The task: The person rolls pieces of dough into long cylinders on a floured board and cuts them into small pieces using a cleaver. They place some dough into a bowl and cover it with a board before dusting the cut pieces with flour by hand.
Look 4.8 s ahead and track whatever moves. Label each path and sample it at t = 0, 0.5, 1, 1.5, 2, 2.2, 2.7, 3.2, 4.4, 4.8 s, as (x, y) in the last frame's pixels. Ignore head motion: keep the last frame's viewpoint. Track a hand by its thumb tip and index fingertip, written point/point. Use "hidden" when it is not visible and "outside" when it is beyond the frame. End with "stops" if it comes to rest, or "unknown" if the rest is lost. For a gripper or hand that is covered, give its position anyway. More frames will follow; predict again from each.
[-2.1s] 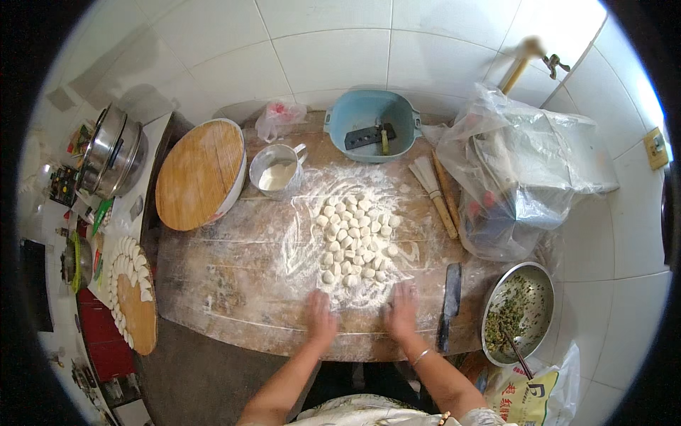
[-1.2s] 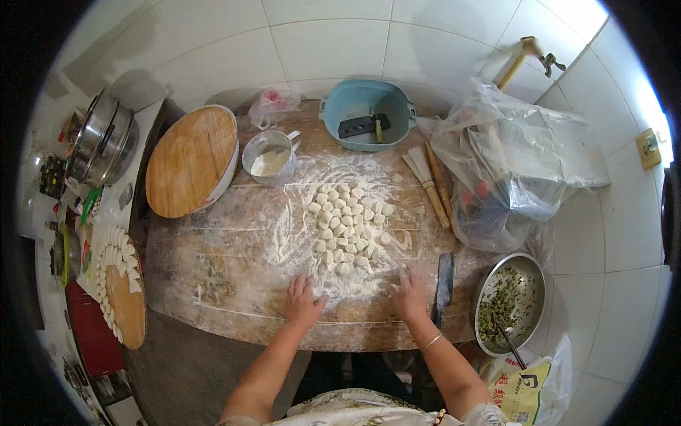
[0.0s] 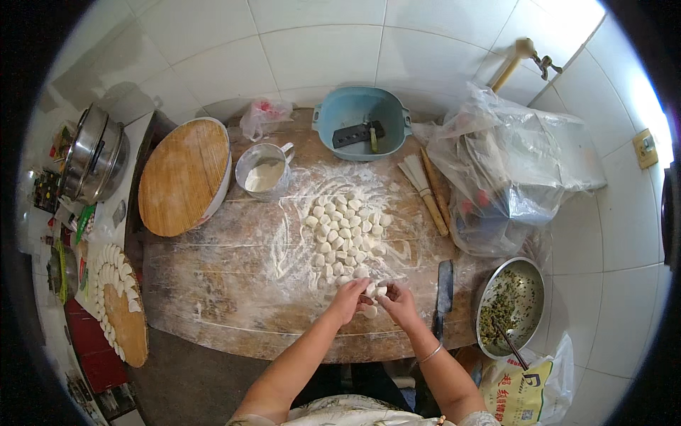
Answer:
small white dough piece: (370, 290) (311, 286) (311, 288) hidden hidden hidden (320, 314) stops
small white dough piece: (381, 291) (383, 281) (378, 281) hidden hidden hidden (375, 308) stops
small white dough piece: hidden hidden hidden hidden hidden (342, 278) hidden hidden hidden (311, 302)
small white dough piece: hidden hidden hidden hidden hidden (361, 275) hidden hidden hidden (366, 296)
left hand: (366, 280)/(371, 281) (318, 291)/(309, 281) (316, 298)/(305, 279) (325, 275)/(308, 253) (340, 311)/(336, 295) (347, 290)/(341, 278) (318, 276)/(303, 253) (329, 297)/(322, 282) (321, 288)/(317, 267) (299, 266)/(292, 256)
right hand: (375, 296)/(377, 285) (381, 287)/(384, 274) (377, 290)/(378, 277) (376, 277)/(393, 252) (368, 307)/(370, 289) (364, 283)/(366, 273) (379, 271)/(394, 247) (371, 282)/(375, 263) (354, 296)/(357, 278) (377, 280)/(382, 273)

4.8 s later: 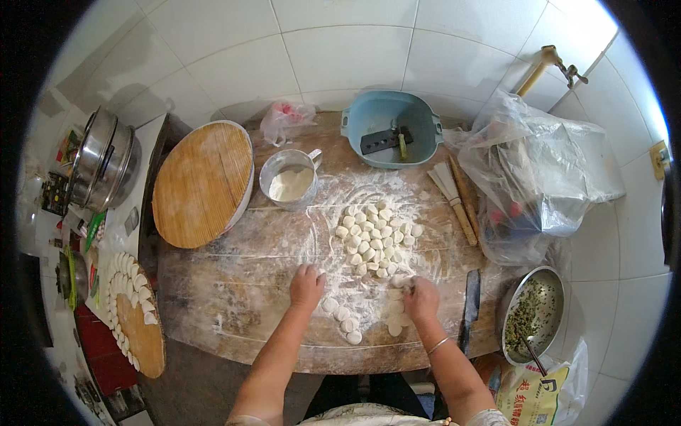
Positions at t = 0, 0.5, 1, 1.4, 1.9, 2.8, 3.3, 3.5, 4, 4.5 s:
small white dough piece: (409, 285) (418, 280) (413, 295) (409, 306) (409, 306) (409, 306) (409, 306) (409, 306) hidden hidden
left hand: (325, 277)/(318, 266) (336, 276)/(327, 263) (389, 297)/(388, 289) (380, 294)/(374, 281) (385, 295)/(357, 274) (319, 280)/(314, 270) (306, 284)/(301, 276) (319, 273)/(307, 255) (331, 300)/(326, 283) (364, 274)/(354, 258)
right hand: (406, 290)/(411, 283) (416, 288)/(419, 275) (411, 295)/(411, 287) (416, 290)/(418, 279) (404, 274)/(423, 247) (419, 274)/(422, 262) (433, 270)/(437, 258) (424, 261)/(436, 241) (413, 299)/(414, 277) (428, 254)/(429, 238)

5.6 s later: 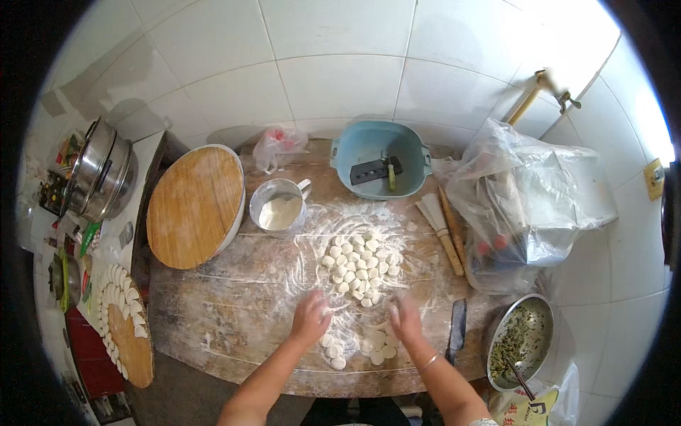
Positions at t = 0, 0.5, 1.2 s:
left hand: (328, 310)/(324, 291) (312, 281)/(305, 273) (326, 296)/(320, 286)
right hand: (389, 308)/(397, 290) (420, 293)/(425, 282) (413, 294)/(422, 283)

